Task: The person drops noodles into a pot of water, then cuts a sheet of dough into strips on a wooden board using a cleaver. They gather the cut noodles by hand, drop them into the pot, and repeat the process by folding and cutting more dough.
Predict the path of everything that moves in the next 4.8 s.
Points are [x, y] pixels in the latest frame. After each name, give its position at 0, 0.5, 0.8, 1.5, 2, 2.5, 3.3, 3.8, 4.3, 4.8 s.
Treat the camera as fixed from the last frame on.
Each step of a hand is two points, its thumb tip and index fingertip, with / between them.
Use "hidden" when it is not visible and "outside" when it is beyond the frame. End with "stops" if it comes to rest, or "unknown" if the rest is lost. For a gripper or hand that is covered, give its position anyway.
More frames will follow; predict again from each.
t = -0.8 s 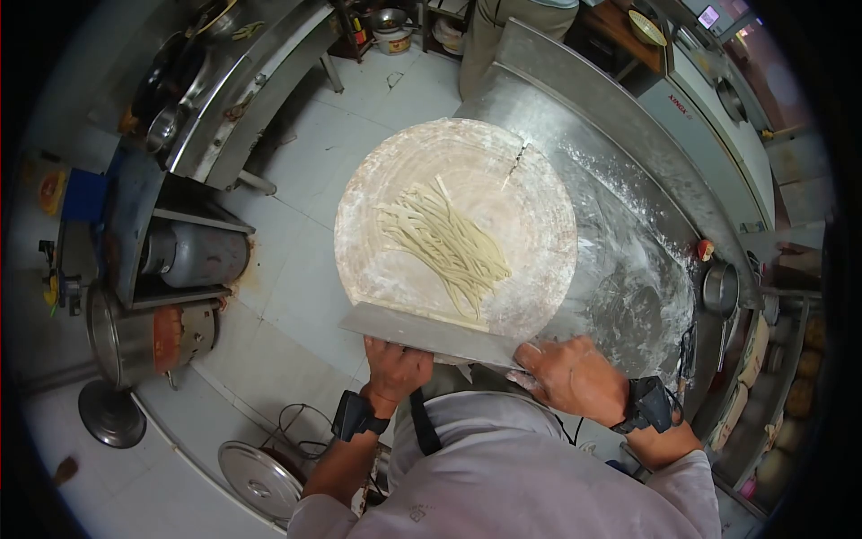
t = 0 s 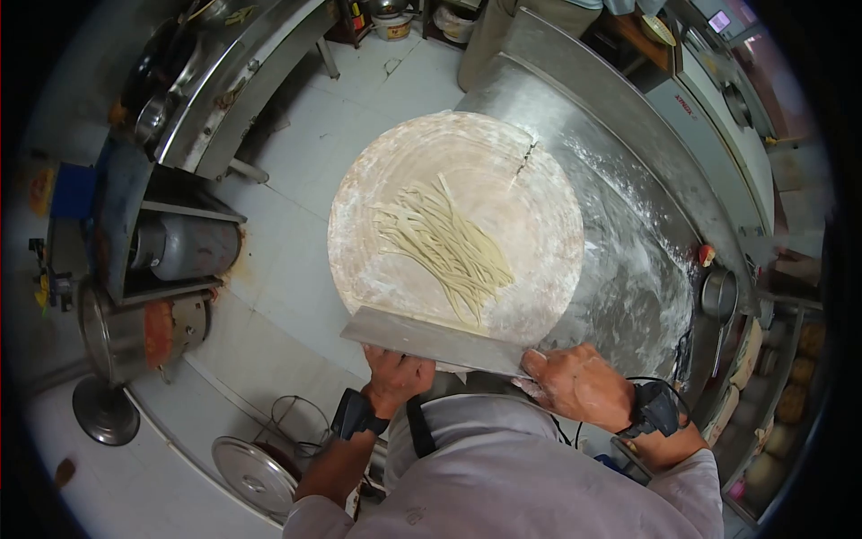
steel cleaver: [440, 342] [441, 282] [433, 340] [438, 291] [406, 332] [436, 290] [439, 329] [437, 293] [573, 213] [517, 168]
left hand: [421, 351]/[426, 334] [412, 341]/[419, 329] [410, 338]/[414, 332] [412, 335]/[413, 329] [410, 334]/[410, 328] [409, 334]/[408, 330] [439, 347]/[441, 336] [438, 349]/[442, 337] [422, 274]/[437, 202] [422, 260]/[430, 250]
right hand: [525, 380]/[534, 368] [513, 341]/[522, 325] [514, 384]/[527, 366] [513, 354]/[527, 343] [490, 379]/[497, 365] [513, 342]/[522, 327] [530, 378]/[535, 365] [517, 334]/[522, 323] [589, 304]/[596, 279] [541, 280]/[546, 257]

